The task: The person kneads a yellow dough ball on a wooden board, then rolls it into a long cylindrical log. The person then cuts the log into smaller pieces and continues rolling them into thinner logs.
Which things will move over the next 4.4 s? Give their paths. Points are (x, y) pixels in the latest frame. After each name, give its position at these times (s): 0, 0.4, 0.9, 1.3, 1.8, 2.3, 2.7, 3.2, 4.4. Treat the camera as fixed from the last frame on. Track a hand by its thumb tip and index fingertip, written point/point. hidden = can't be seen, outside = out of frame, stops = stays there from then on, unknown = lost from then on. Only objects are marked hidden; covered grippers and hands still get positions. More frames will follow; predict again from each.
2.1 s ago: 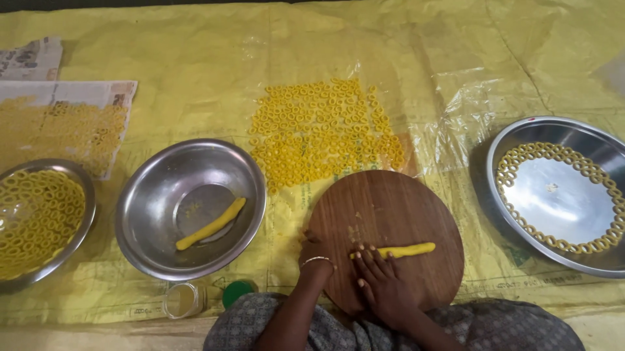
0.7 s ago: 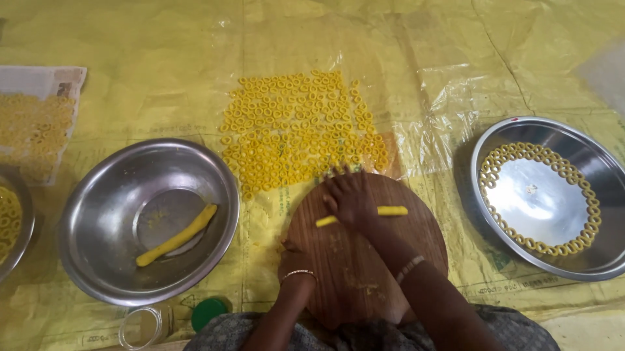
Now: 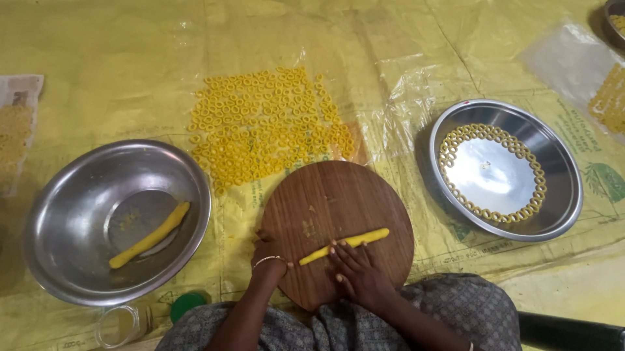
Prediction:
thin yellow dough log: (345, 244) (341, 199) (349, 242) (341, 219) (335, 215) (353, 230) (342, 194) (355, 249) (355, 237)
left hand: (290, 262)/(261, 230) (294, 260)/(276, 222) (296, 267)/(270, 229) (293, 260)/(264, 235) (283, 240)/(262, 231) (284, 235)/(270, 233) (283, 240)/(266, 233) (283, 240)/(265, 229) (282, 244)/(260, 221)
right hand: (338, 276)/(332, 249) (317, 186)/(313, 164) (351, 263)/(341, 239) (332, 216)/(325, 192) (329, 207)/(330, 183) (362, 238)/(352, 216) (346, 166)/(352, 144) (395, 258)/(384, 236) (404, 230)/(400, 218)

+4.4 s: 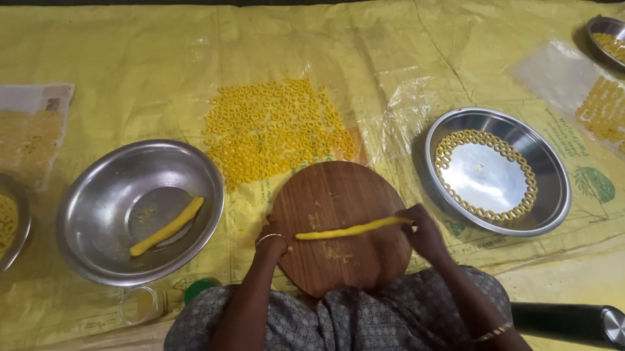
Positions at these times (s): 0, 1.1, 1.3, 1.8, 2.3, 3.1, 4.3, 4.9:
thin yellow dough log: (353, 231) (333, 204) (332, 203) (344, 234) (354, 218) (352, 215) (357, 225) (339, 203)
left hand: (284, 238)/(264, 217) (287, 254)/(268, 224) (288, 252)/(263, 216) (288, 252)/(266, 214) (287, 252)/(262, 215) (288, 253)/(262, 215) (289, 250)/(263, 215) (286, 246)/(261, 216)
right hand: (399, 225)/(396, 213) (291, 194)/(290, 174) (294, 195)/(291, 173) (357, 242)/(351, 221) (337, 256)/(332, 251) (317, 253)/(311, 227) (317, 268)/(305, 244) (293, 216)/(296, 189)

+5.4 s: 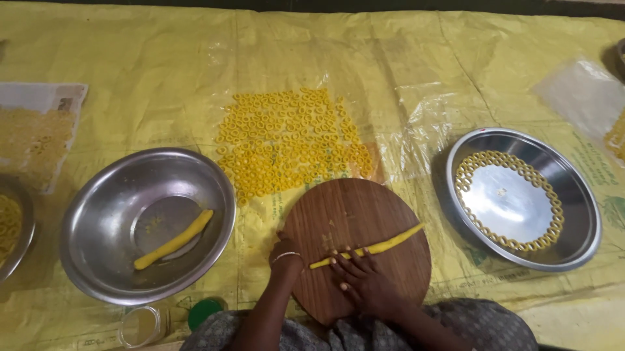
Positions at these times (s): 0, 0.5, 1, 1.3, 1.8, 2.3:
thin yellow dough log: (369, 251) (352, 228) (367, 260) (359, 233) (363, 251) (368, 240)
left hand: (300, 266)/(277, 233) (298, 264)/(275, 233) (301, 261)/(277, 232) (301, 254)/(275, 236) (304, 249)/(286, 230) (179, 295)/(135, 277)
right hand: (345, 281)/(334, 259) (316, 224)/(317, 200) (355, 284)/(343, 266) (331, 233)/(324, 209) (345, 275)/(342, 248) (350, 245)/(347, 220)

